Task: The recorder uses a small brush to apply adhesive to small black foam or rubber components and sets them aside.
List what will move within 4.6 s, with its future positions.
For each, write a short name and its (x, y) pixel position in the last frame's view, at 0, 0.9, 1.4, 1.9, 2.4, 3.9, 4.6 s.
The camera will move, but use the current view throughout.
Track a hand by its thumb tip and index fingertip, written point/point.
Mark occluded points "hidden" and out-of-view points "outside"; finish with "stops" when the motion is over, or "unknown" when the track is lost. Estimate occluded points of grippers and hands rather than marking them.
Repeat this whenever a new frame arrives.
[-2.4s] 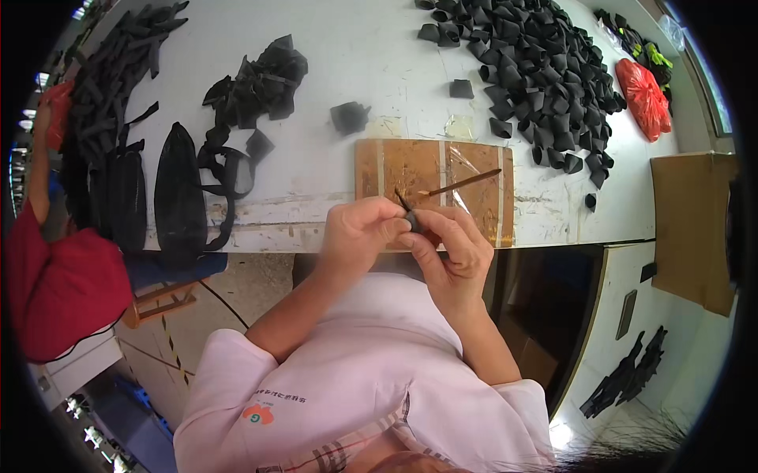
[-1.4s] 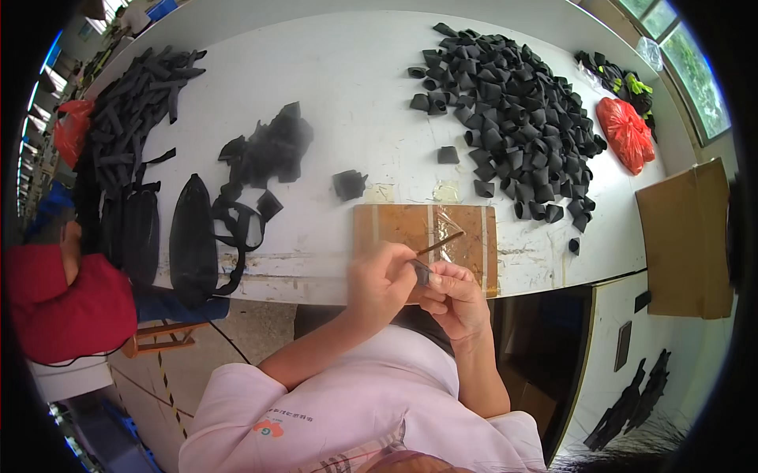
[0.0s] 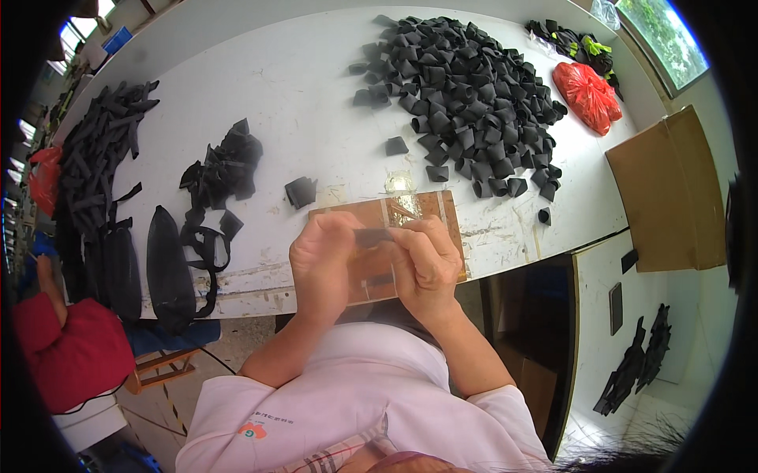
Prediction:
small black fabric sleeve: (372, 238) (398, 221) hidden hidden hidden hidden hidden
small black fabric sleeve: hidden hidden (313, 194) (331, 247) (331, 246) (324, 256) (327, 259)
left hand: (343, 227)/(351, 229) (368, 231)/(366, 228) (300, 203)/(298, 195) (314, 250)/(319, 245) (324, 276)/(329, 260) (314, 257)/(314, 259) (318, 264)/(323, 262)
right hand: (386, 242)/(393, 230) (404, 226)/(418, 221) (365, 274)/(369, 273) (343, 232)/(337, 240) (345, 234)/(341, 244) (330, 265)/(334, 251) (334, 262)/(334, 254)

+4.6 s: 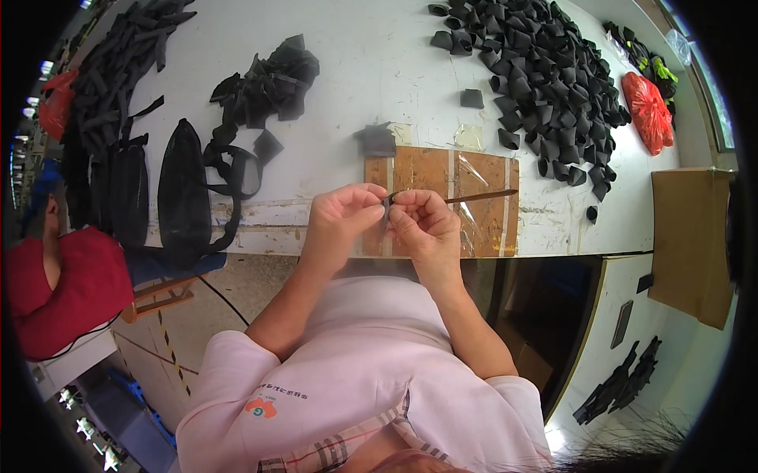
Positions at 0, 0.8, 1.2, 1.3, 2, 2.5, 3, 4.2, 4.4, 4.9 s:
small black fabric sleeve: (387, 206) (411, 220) (459, 237) (476, 224) (481, 185) (471, 188) hidden hidden hidden hidden
small black fabric sleeve: hidden hidden hidden hidden hidden hidden (373, 132) (389, 177) (388, 180) (393, 186)
left hand: (377, 210)/(381, 209) (394, 221)/(394, 205) (433, 217)/(444, 201) (453, 200)/(468, 181) (463, 166)/(469, 167) (448, 166)/(452, 153) (366, 137)/(361, 130) (379, 186)/(381, 182) (377, 186)/(380, 182) (377, 195)/(377, 190)
right hand: (395, 211)/(397, 201) (419, 219)/(420, 219) (484, 221)/(468, 236) (509, 197)/(489, 207) (479, 208)/(500, 187) (481, 202)/(491, 198) (450, 225)/(445, 230) (399, 165)/(388, 178) (395, 169)/(384, 181) (393, 208)/(399, 196)

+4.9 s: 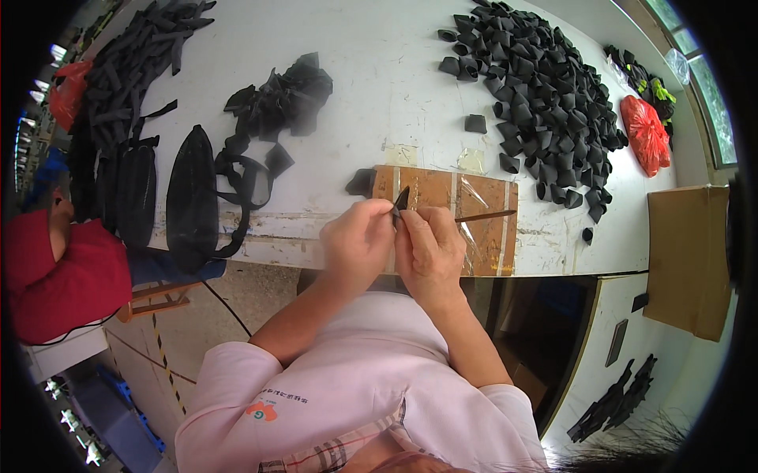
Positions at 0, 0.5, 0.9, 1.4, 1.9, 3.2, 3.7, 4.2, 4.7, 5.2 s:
small black fabric sleeve: (400, 205) (439, 254) (486, 212) (497, 220) (475, 218) hidden hidden hidden hidden hidden
small black fabric sleeve: (361, 182) (361, 182) (361, 182) (361, 182) (361, 182) (425, 216) (431, 224) (436, 247) (497, 219) (501, 223)
left hand: (384, 213)/(385, 207) (428, 243)/(430, 236) (468, 196)/(475, 189) (482, 206)/(488, 201) (455, 208)/(459, 201) (407, 227)/(403, 211) (420, 237)/(420, 233) (427, 247)/(435, 222) (467, 206)/(484, 194) (486, 215)/(501, 207)
right hand: (399, 225)/(406, 214) (456, 250)/(455, 255) (506, 193)/(495, 220) (479, 234)/(504, 204) (481, 223)/(491, 224) (424, 232)/(429, 227) (423, 245)/(434, 230) (446, 241)/(446, 240) (514, 191)/(503, 220) (497, 224)/(505, 205)

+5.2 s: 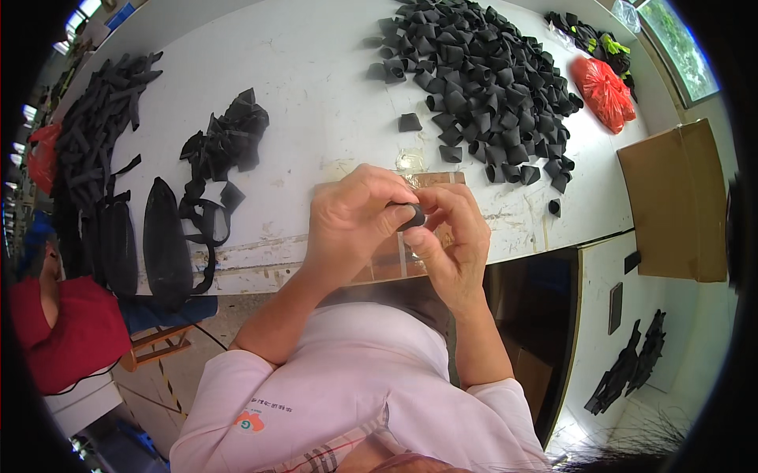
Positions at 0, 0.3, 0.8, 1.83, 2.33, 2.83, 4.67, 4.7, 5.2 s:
small black fabric sleeve: (410, 216) (391, 206) (440, 182) hidden hidden hidden hidden hidden hidden
large handful of black fabric sleeves: (238, 134) (238, 134) (238, 134) (247, 125) (318, 191) (309, 197) stops
small handful of black fabric sleeves: hidden hidden hidden hidden (256, 116) (261, 111) (285, 165) stops
small black fabric sleeve: hidden hidden hidden hidden hidden hidden (383, 295) (382, 294) (383, 252)
left hand: (401, 212)/(412, 201) (355, 201)/(363, 196) (384, 202)/(387, 200) (266, 127)/(265, 126) (342, 227)/(337, 199) (288, 113)/(268, 94) (374, 284)/(376, 278) (374, 284)/(375, 278) (374, 251)/(370, 252)
right hand: (411, 218)/(423, 198) (401, 224)/(416, 212) (467, 178)/(460, 179) (410, 208)/(413, 210) (409, 208)/(411, 209) (406, 211)/(407, 211) (382, 288)/(385, 284) (380, 290)/(382, 285) (390, 258)/(391, 250)

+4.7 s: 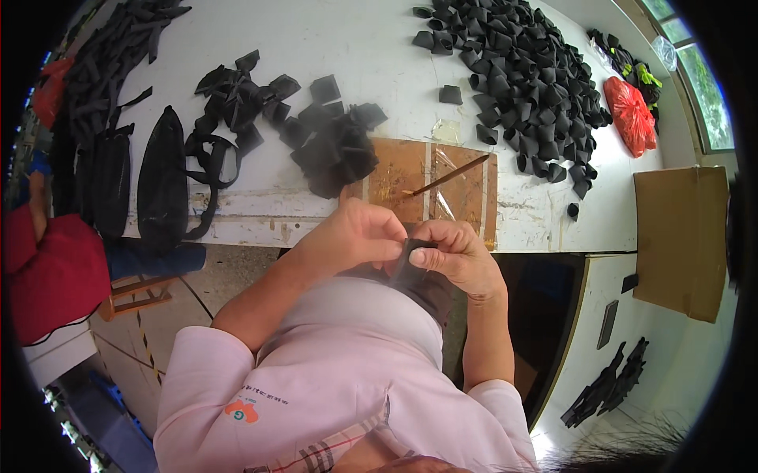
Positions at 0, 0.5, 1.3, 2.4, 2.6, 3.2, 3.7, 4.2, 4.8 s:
small black fabric sleeve: (410, 264) (415, 218) (469, 171) (448, 174) (447, 165) (486, 165) hidden hidden hidden
small black fabric sleeve: hidden hidden hidden hidden hidden hidden (301, 88) (390, 248) (405, 201)
left hand: (402, 251)/(403, 246) (407, 216)/(403, 216) (436, 169)/(455, 147) (423, 154)/(432, 157) (418, 142)/(427, 148) (369, 114)/(371, 112) (327, 97)/(326, 93) (386, 223)/(391, 226) (395, 216)/(394, 210)
right hand: (410, 258)/(411, 254) (420, 227)/(424, 218) (493, 149)/(480, 177) (457, 188)/(466, 179) (464, 185)/(470, 175) (505, 161)/(506, 152) (388, 216)/(390, 213) (404, 243)/(407, 237) (411, 227)/(417, 217)

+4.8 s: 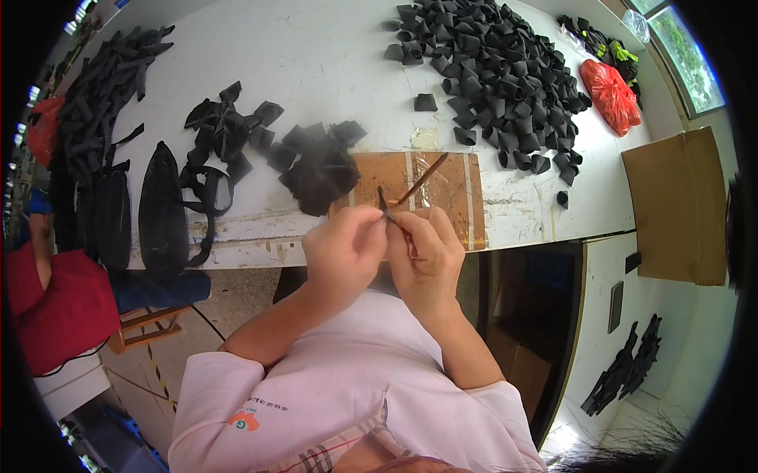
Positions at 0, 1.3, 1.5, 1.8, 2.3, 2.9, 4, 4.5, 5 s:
small black fabric sleeve: (385, 207) (421, 197) (415, 183) (434, 189) (406, 173) (430, 182) hidden (433, 93) (433, 93)
small black fabric sleeve: (261, 138) (261, 138) (261, 138) (261, 138) (261, 138) (261, 138) (265, 142) (375, 212) (397, 251)
left hand: (377, 222)/(375, 216) (397, 178)/(406, 157) (400, 167)/(411, 151) (429, 166)/(434, 143) (393, 159)/(402, 148) (425, 173)/(429, 163) (265, 145)/(248, 149) (341, 208)/(357, 196) (385, 229)/(386, 230)
right hand: (393, 231)/(398, 221) (449, 173)/(435, 193) (440, 154)/(428, 175) (449, 166)/(445, 157) (433, 182)/(442, 177) (432, 179)/(438, 170) (478, 175)/(468, 176) (385, 202)/(380, 203) (401, 238)/(405, 235)

